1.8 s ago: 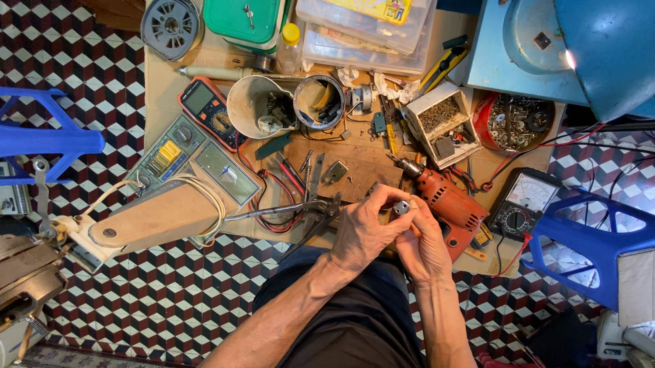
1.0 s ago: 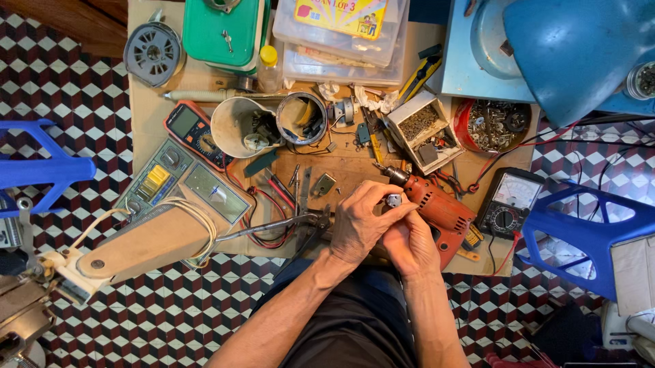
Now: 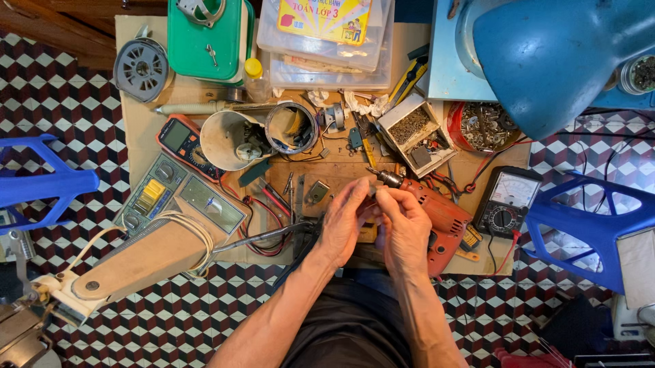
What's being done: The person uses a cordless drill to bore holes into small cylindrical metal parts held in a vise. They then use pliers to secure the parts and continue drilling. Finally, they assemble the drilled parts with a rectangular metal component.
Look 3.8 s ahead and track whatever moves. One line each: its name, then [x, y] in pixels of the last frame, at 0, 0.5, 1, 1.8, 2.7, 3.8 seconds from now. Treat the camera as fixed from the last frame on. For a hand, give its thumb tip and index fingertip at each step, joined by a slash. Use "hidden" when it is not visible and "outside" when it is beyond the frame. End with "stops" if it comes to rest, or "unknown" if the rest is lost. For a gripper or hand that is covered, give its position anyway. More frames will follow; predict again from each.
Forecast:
small metal cylinder with drilled end: [374, 190] [358, 201] [363, 201] [361, 202] [364, 201] [365, 210]
left hand: [362, 185]/[373, 185] [348, 191]/[358, 201] [350, 192]/[368, 194] [350, 191]/[366, 197] [352, 194]/[365, 198] [362, 216]/[366, 200]
right hand: [385, 197]/[383, 192] [375, 199]/[366, 196] [361, 210]/[365, 206] [364, 211]/[367, 203] [367, 212]/[369, 203] [379, 220]/[374, 209]

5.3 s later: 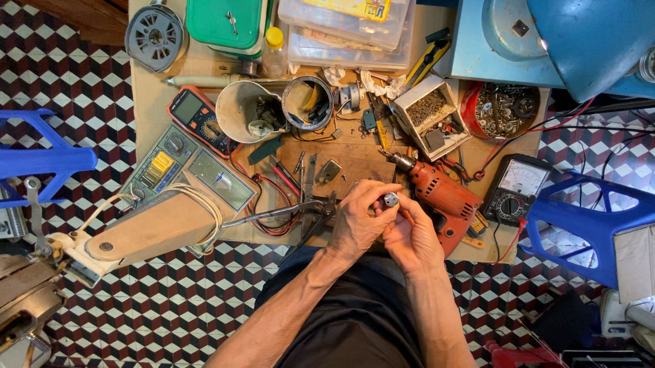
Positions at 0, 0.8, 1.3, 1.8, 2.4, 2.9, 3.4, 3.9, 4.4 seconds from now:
orange electric drill: [444, 194] [444, 194] [452, 190] [454, 191] [484, 211] [484, 224] [461, 208] [453, 196] [454, 199]
small metal cylinder with drilled end: [390, 199] [366, 188] [349, 180] [371, 165] [371, 171] [372, 177] [372, 177] [378, 172] hidden
left hand: [395, 208]/[395, 187] [356, 182]/[360, 176] [344, 168]/[348, 170] [381, 164]/[376, 159] [384, 170]/[377, 157] [361, 221]/[357, 219] [339, 178]/[327, 156] [381, 180]/[373, 164] [369, 166]/[364, 156]
right hand: [402, 196]/[396, 193] [378, 199]/[369, 195] [454, 224]/[461, 222] [468, 215]/[455, 212] [500, 244]/[475, 235] [498, 257]/[483, 245] [475, 232]/[462, 226] [463, 219]/[458, 212] [462, 215]/[500, 215]

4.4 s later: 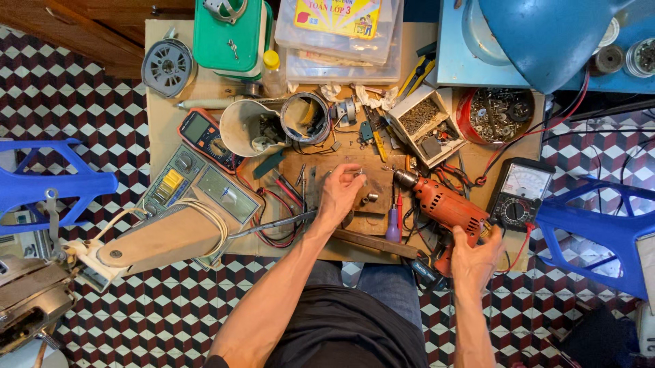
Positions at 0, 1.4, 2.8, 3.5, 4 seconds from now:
small metal cylinder with drilled end: hidden [370, 167] [355, 194] [368, 181] [372, 175]
rectangular metal bracket: [325, 178] [325, 178] [325, 178] [326, 173] [339, 164]
left hand: [364, 177]/[359, 168] [365, 167]/[361, 161] [353, 201]/[347, 184] [332, 177]/[324, 164] [340, 177]/[330, 157]
right hand: [459, 224]/[499, 223] [384, 177]/[382, 173] [364, 192]/[360, 191] [364, 190]/[366, 175] [367, 186]/[371, 166]

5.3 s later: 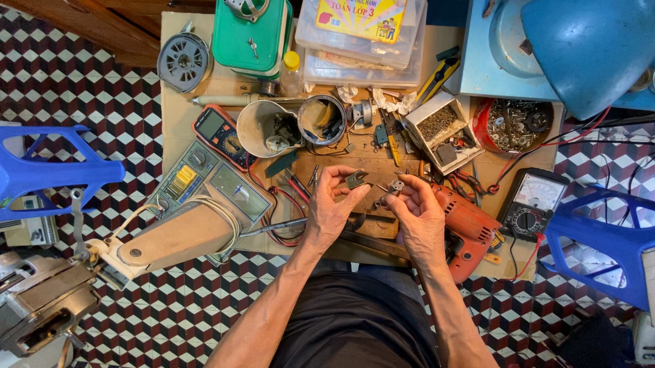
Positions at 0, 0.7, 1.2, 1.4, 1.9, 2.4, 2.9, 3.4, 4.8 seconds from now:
small metal cylinder with drilled end: [396, 186] [392, 192] [391, 195] [394, 194] [392, 196] [388, 207] hidden hidden hidden
rectangular metal bracket: [356, 181] [370, 192] [366, 198] [370, 198] [370, 197] [372, 201] [377, 206] stops
left hand: [366, 189]/[354, 174] [379, 201]/[371, 181] [378, 206]/[374, 185] [379, 209]/[381, 185] [380, 209]/[376, 188] [383, 212]/[380, 187] [386, 212]/[383, 188] [388, 209]/[382, 188] [389, 214]/[386, 189]
right hand: [390, 199]/[399, 178] [398, 203]/[394, 187] [399, 204]/[400, 189] [402, 202]/[399, 189] [405, 195]/[393, 187] [397, 196]/[386, 189] [393, 200]/[382, 190] [392, 199]/[384, 191] [394, 185]/[386, 197]

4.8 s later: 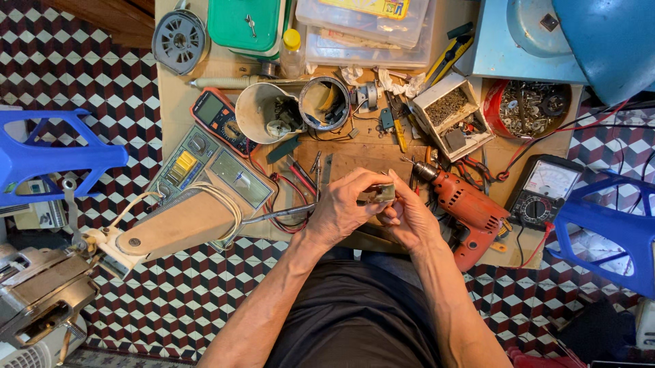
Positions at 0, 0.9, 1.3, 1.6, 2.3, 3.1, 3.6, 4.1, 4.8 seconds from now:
small metal cylinder with drilled end: hidden hidden hidden hidden [377, 184] [385, 193] [381, 192] [377, 191] [390, 190]
rectangular metal bracket: [380, 192] [382, 197] [381, 199] [377, 198] [354, 181] [363, 196] [370, 200] [353, 186] [364, 185]
left hand: [391, 205]/[388, 179] [386, 209]/[390, 181] [385, 208]/[388, 183] [385, 207]/[383, 185] [367, 196]/[369, 176] [380, 205]/[379, 180] [382, 206]/[382, 184] [367, 201]/[367, 181] [379, 202]/[382, 181]
right hand: [397, 173]/[388, 185] [396, 176]/[389, 187] [394, 177]/[389, 189] [393, 176]/[387, 191] [393, 182]/[384, 191] [397, 194]/[381, 195] [394, 195]/[377, 198] [393, 194]/[385, 184] [405, 196]/[397, 185]

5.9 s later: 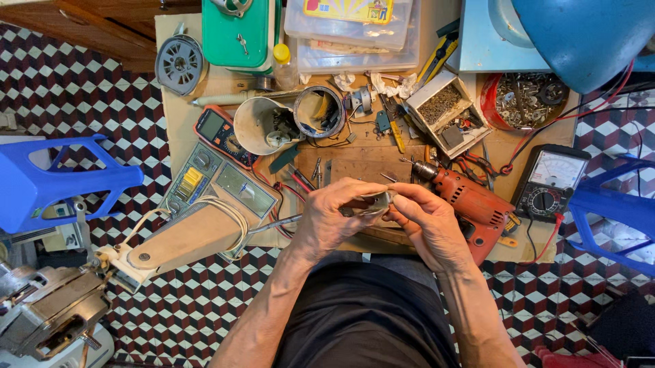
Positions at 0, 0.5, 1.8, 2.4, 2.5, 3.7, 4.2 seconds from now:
small metal cylinder with drilled end: [390, 196] [388, 213] [347, 188] [353, 180] [353, 182] [332, 183] [315, 180]
rectangular metal bracket: [370, 203] [358, 204] [352, 194] [358, 185] [357, 187] [333, 193] [316, 192]
left hand: [381, 215]/[381, 186] [373, 218]/[371, 200] [341, 188]/[353, 182] [351, 182]/[359, 174] [351, 184]/[358, 177] [326, 189]/[338, 182] [309, 187]/[319, 180]
right hand: [404, 201]/[393, 188] [440, 212]/[430, 195] [412, 197]/[413, 185] [414, 191]/[416, 183] [412, 192]/[413, 184] [403, 190]/[403, 188] [397, 185]/[399, 178]

